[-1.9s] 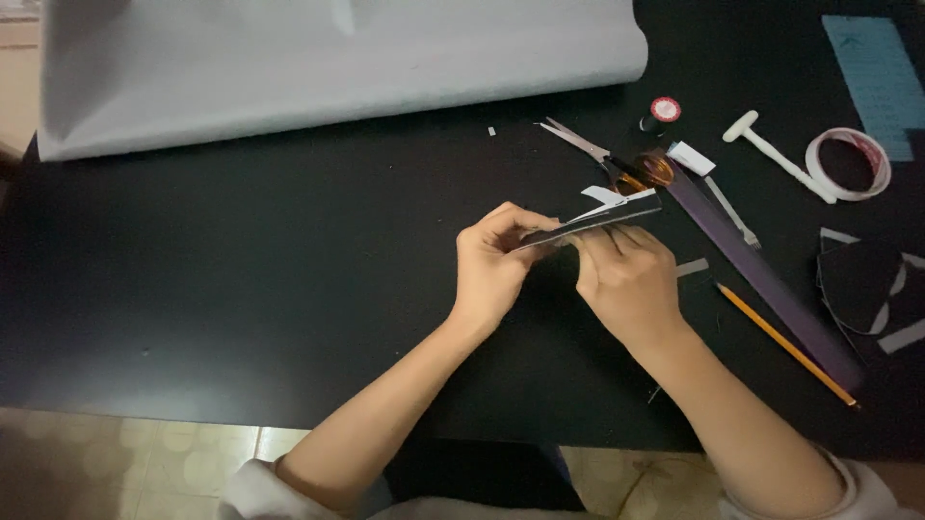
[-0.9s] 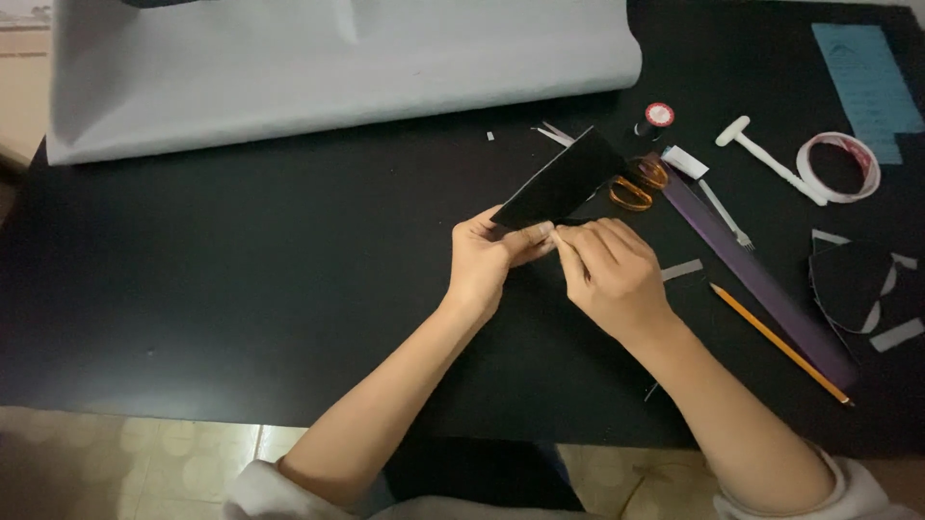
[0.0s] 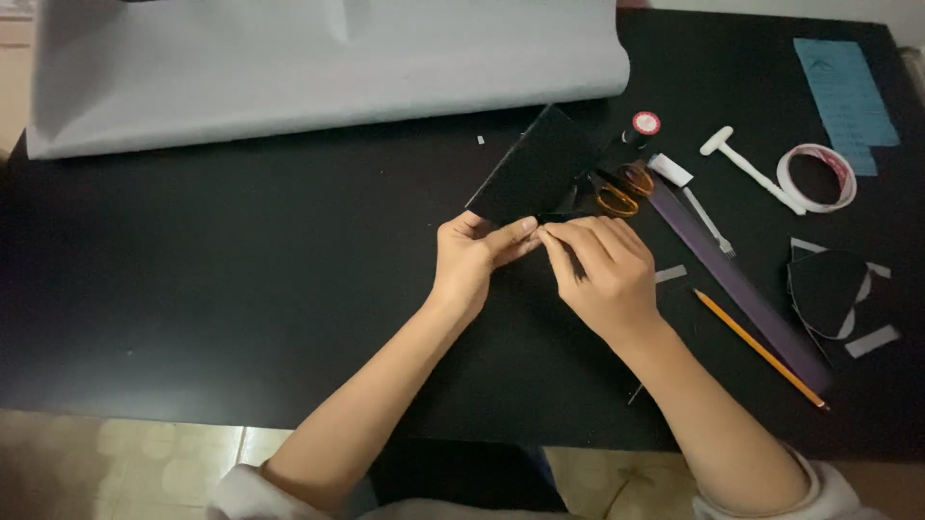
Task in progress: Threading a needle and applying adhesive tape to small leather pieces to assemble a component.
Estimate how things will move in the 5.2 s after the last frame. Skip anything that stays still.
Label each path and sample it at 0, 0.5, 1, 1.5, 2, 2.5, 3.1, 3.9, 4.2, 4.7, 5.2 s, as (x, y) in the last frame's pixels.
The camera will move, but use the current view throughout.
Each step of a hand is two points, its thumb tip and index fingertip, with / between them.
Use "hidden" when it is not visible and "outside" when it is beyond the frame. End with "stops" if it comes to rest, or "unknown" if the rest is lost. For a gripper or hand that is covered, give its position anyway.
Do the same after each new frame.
black leather piece with grey-backed straps: (533, 169) (541, 170) (553, 173) (560, 178) (557, 176) (522, 151) (559, 171) (566, 181) (559, 175) (549, 180) (548, 162)
left hand: (534, 223)/(525, 212) (533, 231)/(526, 217) (544, 231)/(537, 213) (546, 236)/(542, 218) (543, 237)/(537, 223) (515, 201)/(514, 188) (529, 219)/(529, 208) (549, 230)/(549, 216) (546, 228)/(546, 213) (537, 221)/(544, 210) (530, 221)/(532, 207)
right hand: (546, 226)/(543, 228) (553, 230)/(553, 237) (555, 231)/(556, 238) (555, 233)/(555, 243) (557, 230)/(560, 240) (607, 229)/(611, 212) (570, 231)/(571, 229) (560, 222)/(576, 231) (574, 210)/(585, 236) (575, 236)/(581, 228) (614, 199)/(618, 197)

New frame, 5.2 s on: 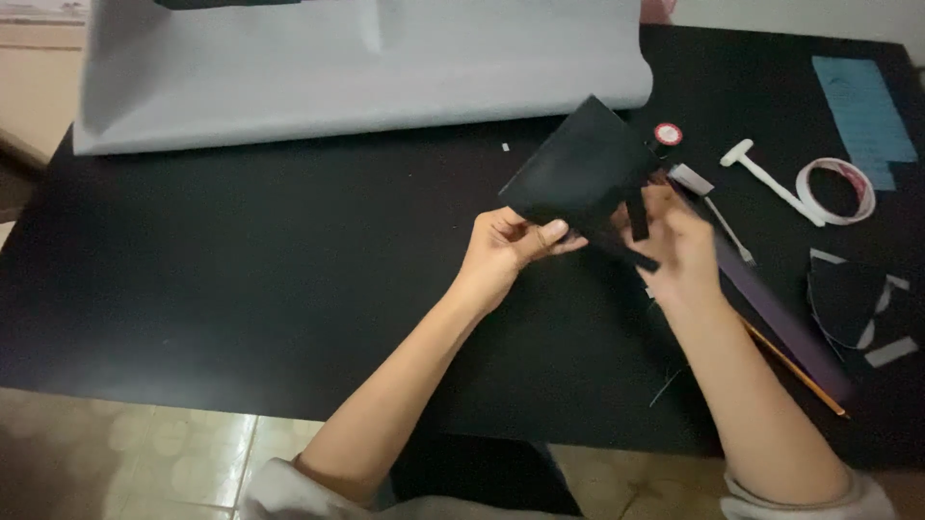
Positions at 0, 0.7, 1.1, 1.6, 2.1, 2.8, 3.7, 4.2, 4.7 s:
black leather piece with grey-backed straps: (581, 170) (555, 176) (527, 175) (505, 161) (502, 160) (583, 235) (567, 237) (507, 207) (493, 255)
sewing needle: hidden (793, 148) (839, 155) (891, 163) hidden hidden hidden hidden hidden
left hand: (562, 227)/(563, 213) (543, 221)/(548, 214) (521, 207)/(524, 200) (506, 195)/(508, 190) (500, 194)/(503, 186) (569, 234)/(562, 248) (522, 198)/(534, 200) (489, 188)/(484, 184) (500, 207)/(494, 169)
right hand: (643, 207)/(647, 205) (772, 156)/(782, 163) (844, 175)/(856, 167) (865, 183)/(865, 176) (862, 169)/(854, 166) (657, 245)/(670, 164) (731, 179)/(717, 164) (869, 179)/(864, 148) (837, 45)/(771, 68)

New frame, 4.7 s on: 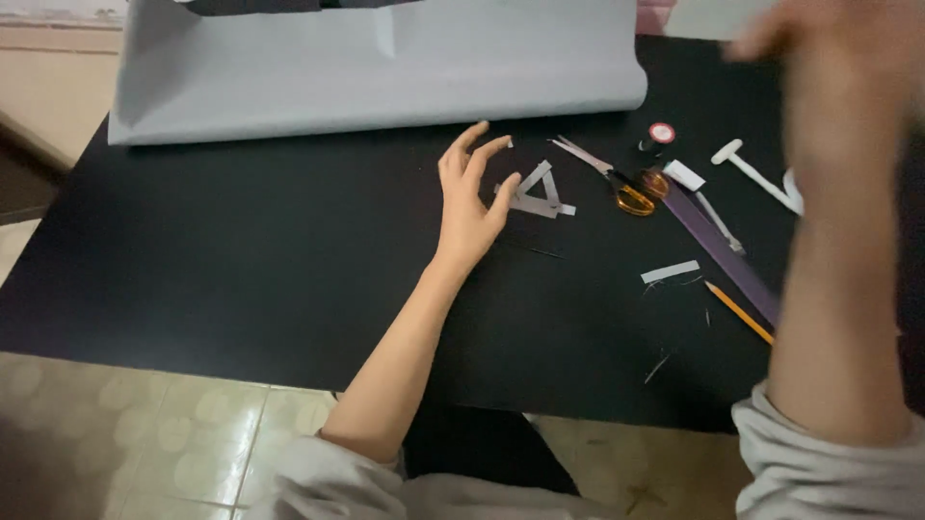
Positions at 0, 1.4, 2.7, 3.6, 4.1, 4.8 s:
orange-handled scissors: (610, 172) (624, 186) (582, 191) (617, 135) (626, 154) (615, 163)
sewing needle: hidden hidden hidden hidden (387, 125) (341, 160)
left hand: (514, 176)/(509, 142) (481, 158)/(492, 167) (527, 224)/(525, 213) (519, 211)/(526, 206) (395, 133)/(416, 145) (336, 177)/(344, 173)
right hand: (811, 21)/(758, 47) (642, 216)/(655, 204) (607, 214)/(619, 196) (629, 169)/(641, 169) (640, 181)/(652, 173) (616, 175)/(616, 172)

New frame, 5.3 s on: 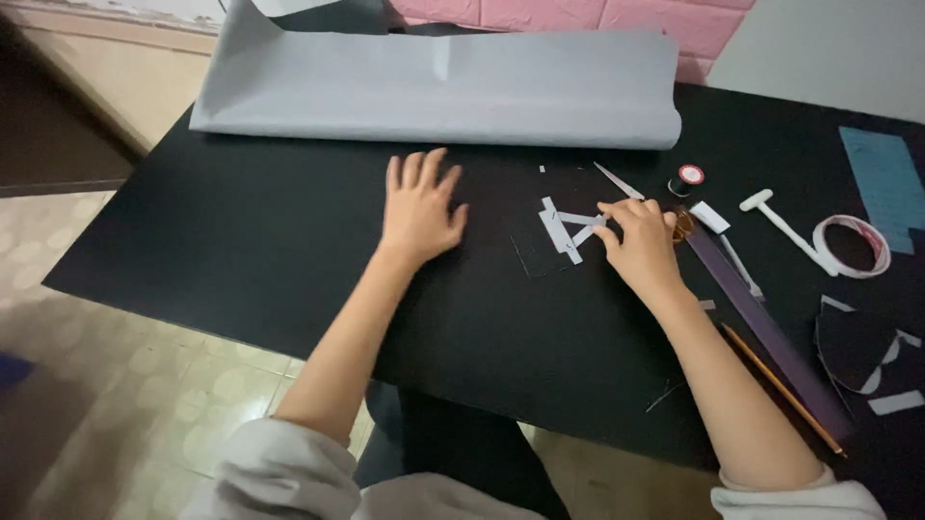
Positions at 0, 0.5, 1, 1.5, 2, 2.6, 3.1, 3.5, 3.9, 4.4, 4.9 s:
black leather piece with grey-backed straps: (549, 238) (552, 265) (551, 302) (580, 253) (603, 242) (570, 232) (570, 241) (577, 243) (583, 248) (574, 234) (574, 246)
sewing needle: (415, 177) (447, 187) stops
left hand: (468, 213)/(462, 176) (527, 223)/(525, 215) (549, 270)/(538, 255) (554, 219)/(540, 221) (579, 242)/(571, 225) (555, 204)/(564, 212) (552, 213)/(564, 217) (559, 219)/(572, 219) (573, 224)/(586, 219) (570, 235)/(576, 191) (560, 257)/(586, 187)
right hand: (597, 227)/(600, 208) (628, 197)/(629, 191) (613, 223)/(612, 229) (613, 213)/(614, 203) (613, 213)/(620, 202) (595, 245)/(573, 215) (595, 246)/(598, 250) (595, 245)/(599, 246) (579, 245)/(594, 244) (613, 207)/(606, 205) (590, 233)/(586, 232)

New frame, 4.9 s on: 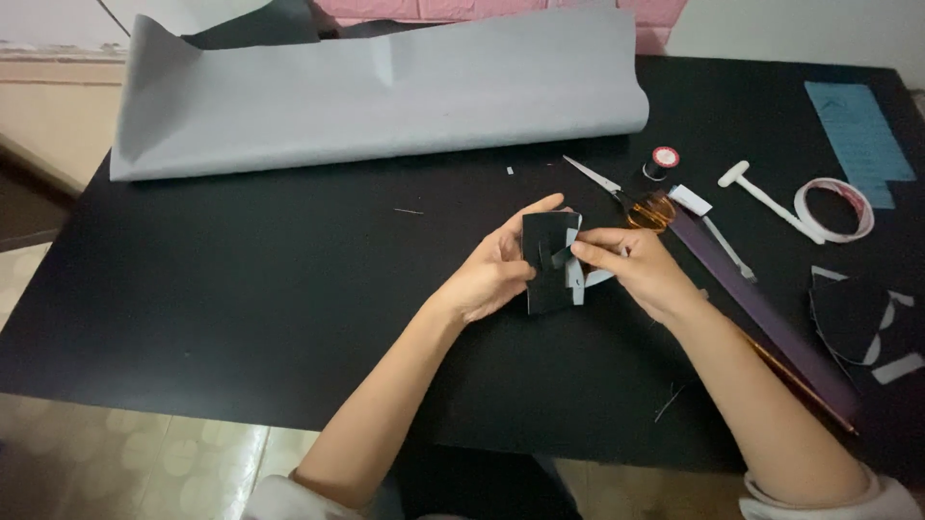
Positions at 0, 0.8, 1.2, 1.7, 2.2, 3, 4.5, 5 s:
black leather piece with grey-backed straps: (554, 261) (579, 262) (560, 232) (562, 235) (572, 238) (556, 221) (575, 266) (554, 257)
left hand: (541, 276)/(557, 195) (558, 269)/(569, 254) (545, 240)/(554, 225) (549, 244)/(558, 229) (561, 253)/(572, 232) (543, 236)/(553, 212) (570, 265)/(569, 267) (532, 215)/(531, 225)
right hand: (569, 245)/(564, 242) (616, 199)/(596, 219) (621, 228)/(608, 212) (585, 236)/(584, 232) (576, 242)/(583, 236) (579, 230)/(582, 219) (577, 239)/(581, 240) (580, 236)/(575, 236)

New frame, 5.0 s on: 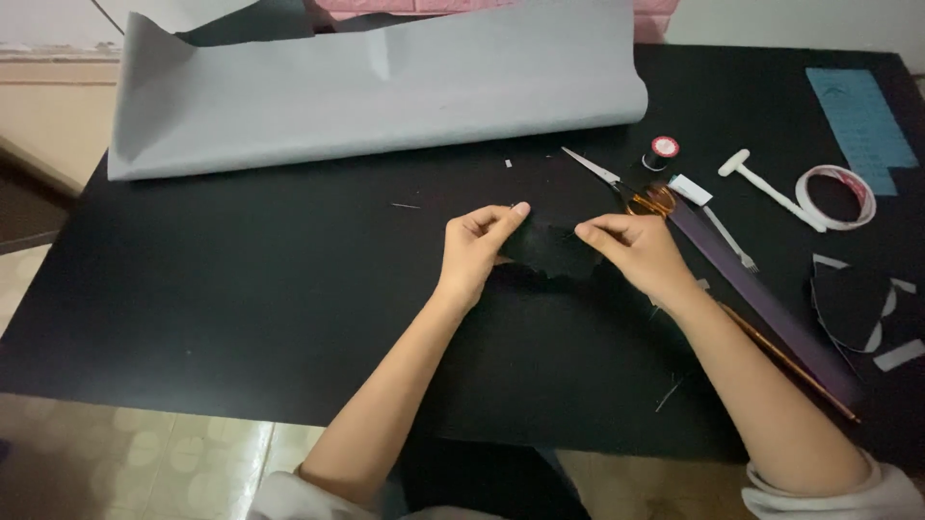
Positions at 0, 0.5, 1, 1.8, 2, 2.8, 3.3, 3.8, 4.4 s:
black leather piece with grey-backed straps: (554, 248) (562, 269) (548, 223) (552, 241) (553, 242) (543, 240) (540, 241) (537, 247) (542, 257)
left hand: (530, 207)/(530, 217) (548, 244)/(554, 252) (528, 212)/(536, 215) (526, 207)/(537, 229) (528, 208)/(541, 225) (528, 212)/(522, 231) (515, 206)/(520, 225) (521, 211)/(519, 230) (536, 219)/(527, 236)
right hand: (578, 227)/(573, 228) (587, 241)/(581, 239) (591, 217)/(583, 218) (570, 236)/(572, 265) (575, 235)/(572, 263) (562, 242)/(562, 241) (574, 250)/(555, 230) (561, 247)/(552, 245) (563, 240)/(559, 234)

